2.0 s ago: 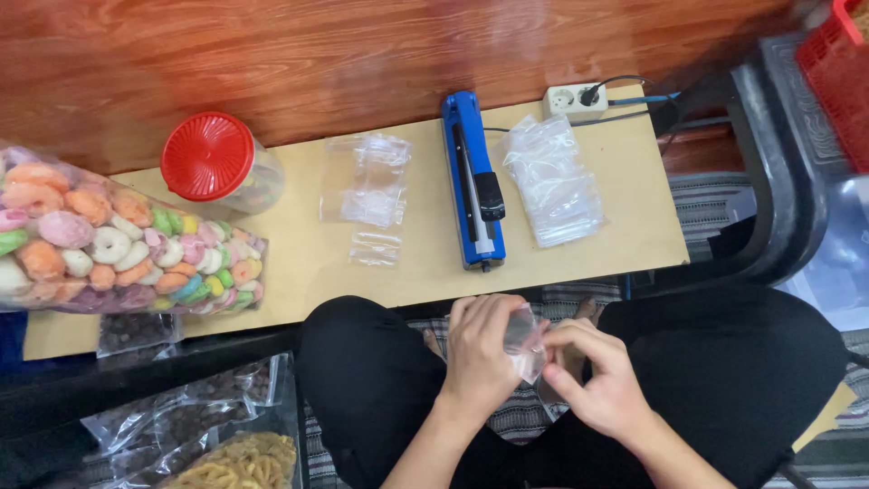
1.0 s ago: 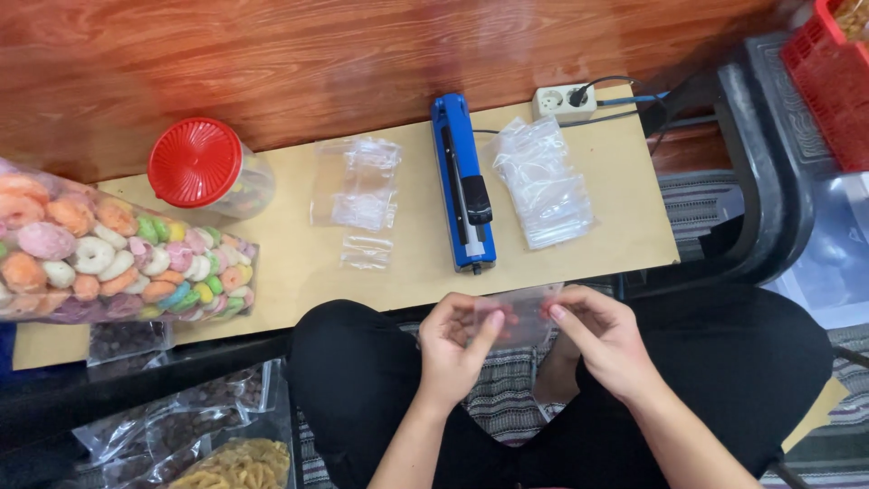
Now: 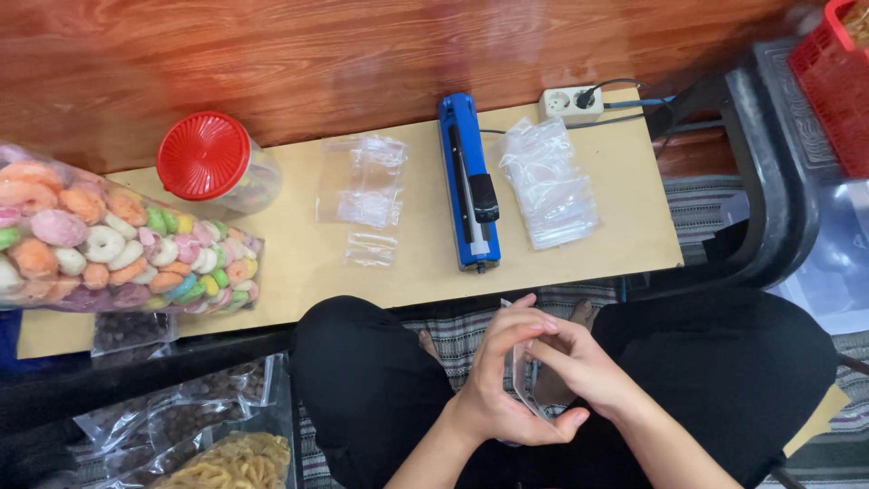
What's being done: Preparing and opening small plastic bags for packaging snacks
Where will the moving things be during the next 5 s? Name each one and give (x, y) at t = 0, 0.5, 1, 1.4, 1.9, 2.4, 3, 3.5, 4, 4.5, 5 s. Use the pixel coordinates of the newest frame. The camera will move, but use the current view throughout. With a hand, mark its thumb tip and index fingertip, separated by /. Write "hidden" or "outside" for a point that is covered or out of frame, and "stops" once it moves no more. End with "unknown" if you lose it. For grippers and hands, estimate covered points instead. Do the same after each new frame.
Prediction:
clear plastic zip bag: (524, 369) (528, 383) (526, 397) (522, 394) (512, 384) (476, 390) (470, 341) (453, 289) (465, 314) (475, 320) (485, 323)
left hand: (582, 408)/(541, 329) (590, 406)/(559, 351) (577, 401)/(529, 369) (571, 396)/(529, 376) (557, 396)/(506, 379) (459, 348)/(504, 347) (490, 350)/(457, 270) (474, 304)/(460, 262) (462, 287)/(464, 256) (439, 280)/(460, 250) (471, 292)/(481, 254)
right hand: (525, 342)/(509, 323) (530, 346)/(521, 319) (524, 344)/(512, 324) (525, 344)/(516, 318) (530, 339)/(524, 328) (518, 353)/(511, 338) (535, 334)/(531, 328) (524, 357)/(503, 349) (509, 379)/(477, 336) (524, 379)/(469, 342) (502, 374)/(476, 340)

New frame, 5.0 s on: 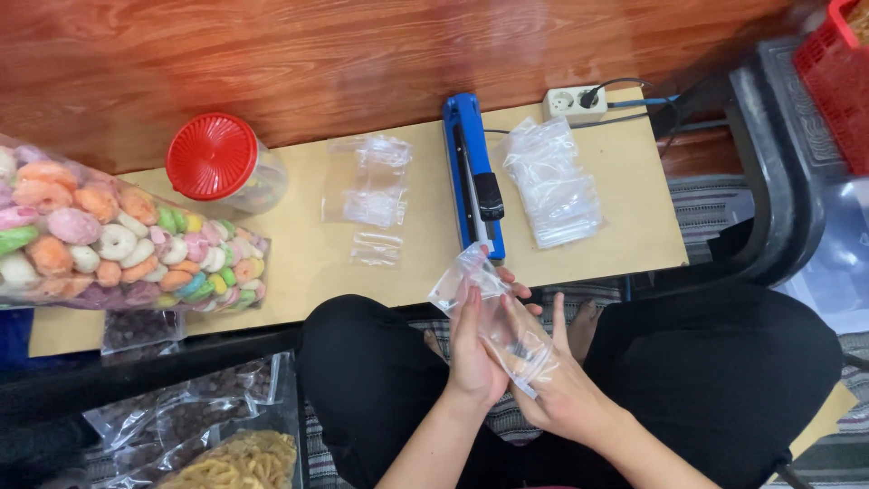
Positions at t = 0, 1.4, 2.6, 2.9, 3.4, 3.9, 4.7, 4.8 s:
clear plastic zip bag: (492, 318) (492, 318) (539, 302) (539, 308) (544, 328) (507, 341) (508, 343) (473, 316)
left hand: (477, 287)/(487, 250) (468, 300)/(493, 222) (516, 307)/(510, 272) (505, 300)/(510, 298) (508, 307)/(512, 291) (484, 304)/(527, 250) (463, 275)/(513, 241) (402, 271)/(445, 226)
right hand: (508, 369)/(482, 335) (496, 370)/(484, 344) (587, 287)/(565, 286) (579, 289)/(555, 282) (562, 291)/(542, 285) (539, 300)/(551, 247) (527, 317)/(514, 272) (542, 312)/(535, 288)

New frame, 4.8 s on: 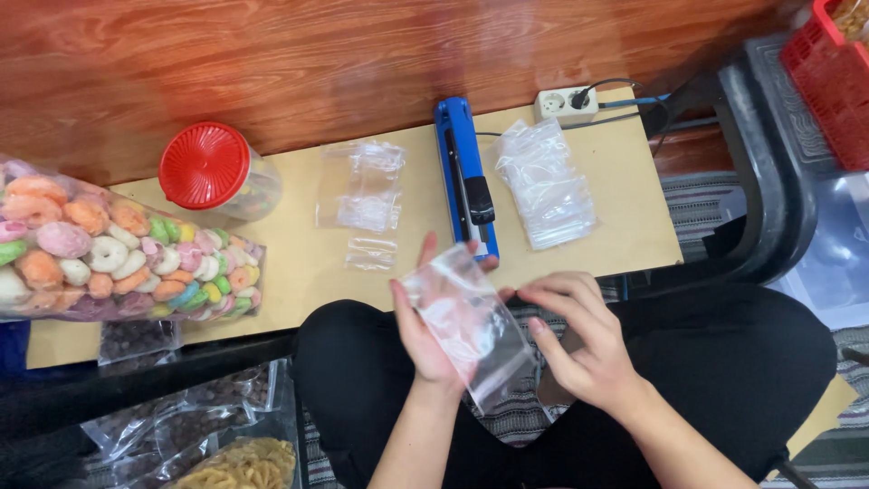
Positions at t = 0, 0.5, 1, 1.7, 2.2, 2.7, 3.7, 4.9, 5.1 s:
clear plastic zip bag: (464, 323) (422, 318) (428, 315) (434, 309) (441, 307) (467, 302) (473, 338) (490, 326) (481, 331)
left hand: (393, 279)/(435, 233) (333, 317)/(353, 255) (335, 323)/(356, 256) (445, 325)/(379, 258) (470, 326)/(400, 255) (529, 322)/(456, 257) (439, 282)/(448, 261) (494, 305)/(507, 275) (484, 291)/(478, 287)
right hand: (532, 319)/(524, 295) (499, 370)/(490, 354) (507, 370)/(506, 339) (509, 370)/(507, 343) (502, 378)/(495, 340) (504, 377)/(488, 331) (505, 383)/(469, 340) (510, 371)/(478, 338) (510, 374)/(474, 334)

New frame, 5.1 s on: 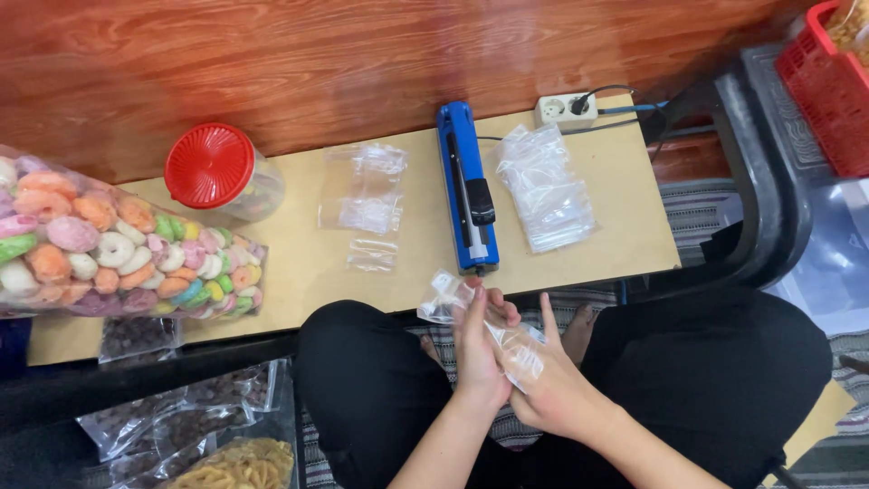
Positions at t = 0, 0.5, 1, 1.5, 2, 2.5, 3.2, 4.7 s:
clear plastic zip bag: (482, 329) (482, 335) (467, 325) (422, 333) (507, 310) (517, 323) (512, 338) (577, 195)
left hand: (485, 290)/(479, 286) (518, 329)/(498, 291) (477, 315)/(474, 272) (433, 323)/(396, 277) (460, 290)/(443, 260) (458, 306)/(446, 291) (456, 309)/(458, 309) (461, 198)/(459, 171)
right hand: (510, 372)/(475, 331) (498, 381)/(477, 349) (492, 384)/(464, 345) (520, 361)/(501, 347) (549, 328)/(543, 334) (571, 329)/(575, 344) (559, 363)/(571, 394) (600, 209)/(599, 195)

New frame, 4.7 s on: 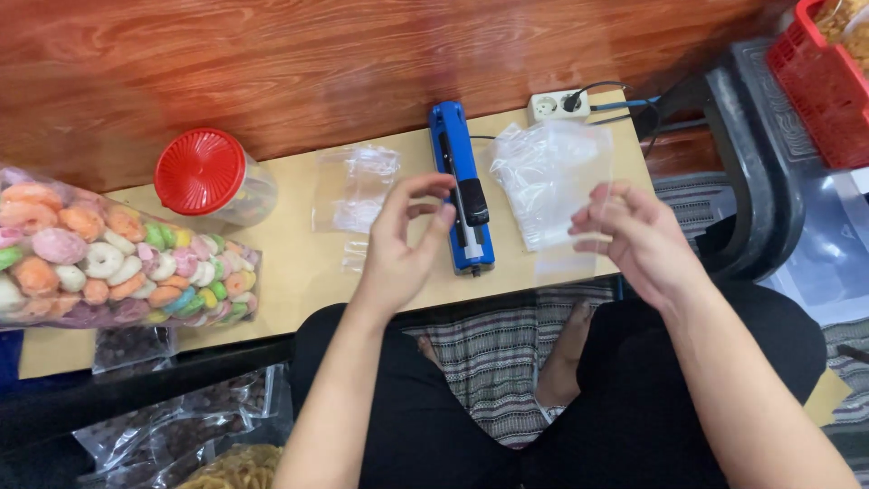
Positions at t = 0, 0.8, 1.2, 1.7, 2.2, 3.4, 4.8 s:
clear plastic zip bag: (570, 197) (499, 193) (496, 205) stops
left hand: (453, 204)/(451, 177) (464, 204)/(462, 162) (470, 218)/(469, 175) (471, 223)/(469, 183) (471, 234)/(473, 190) (466, 252)/(470, 222) (468, 240)/(473, 204)
right hand: (593, 211)/(593, 197) (510, 208)/(513, 168) (512, 214)/(497, 189) stops

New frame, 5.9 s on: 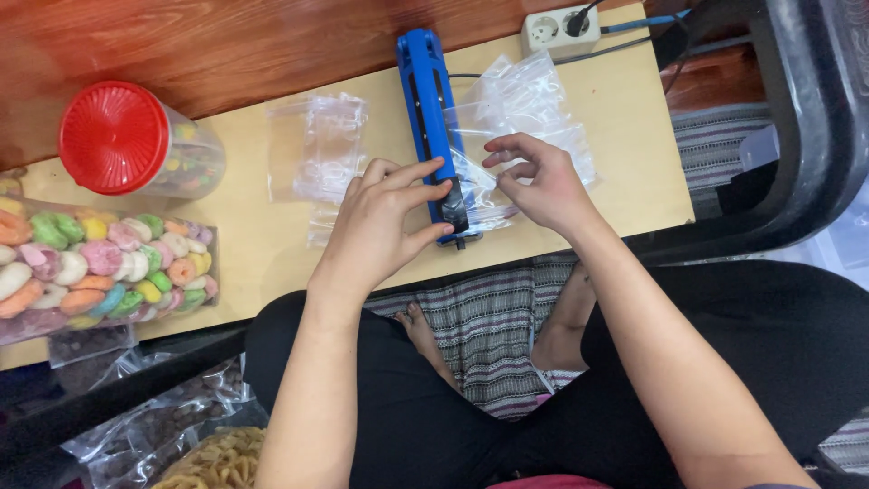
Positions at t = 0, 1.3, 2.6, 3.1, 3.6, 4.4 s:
clear plastic zip bag: (483, 168) (490, 168) (494, 169) (493, 171) (550, 111) (496, 165)
blue heat sealer: (436, 137) (438, 141) (438, 144) (421, 150) stops
left hand: (443, 232)/(449, 197) (464, 223)/(450, 189) (462, 226)/(453, 190) (336, 131)/(323, 81) (373, 161)/(374, 154) (424, 207)/(433, 213)
right hand: (504, 182)/(487, 149) (505, 178)/(489, 148) (508, 175)/(493, 146) (507, 174)/(492, 146) (576, 124)/(582, 87) (534, 172)/(538, 144)

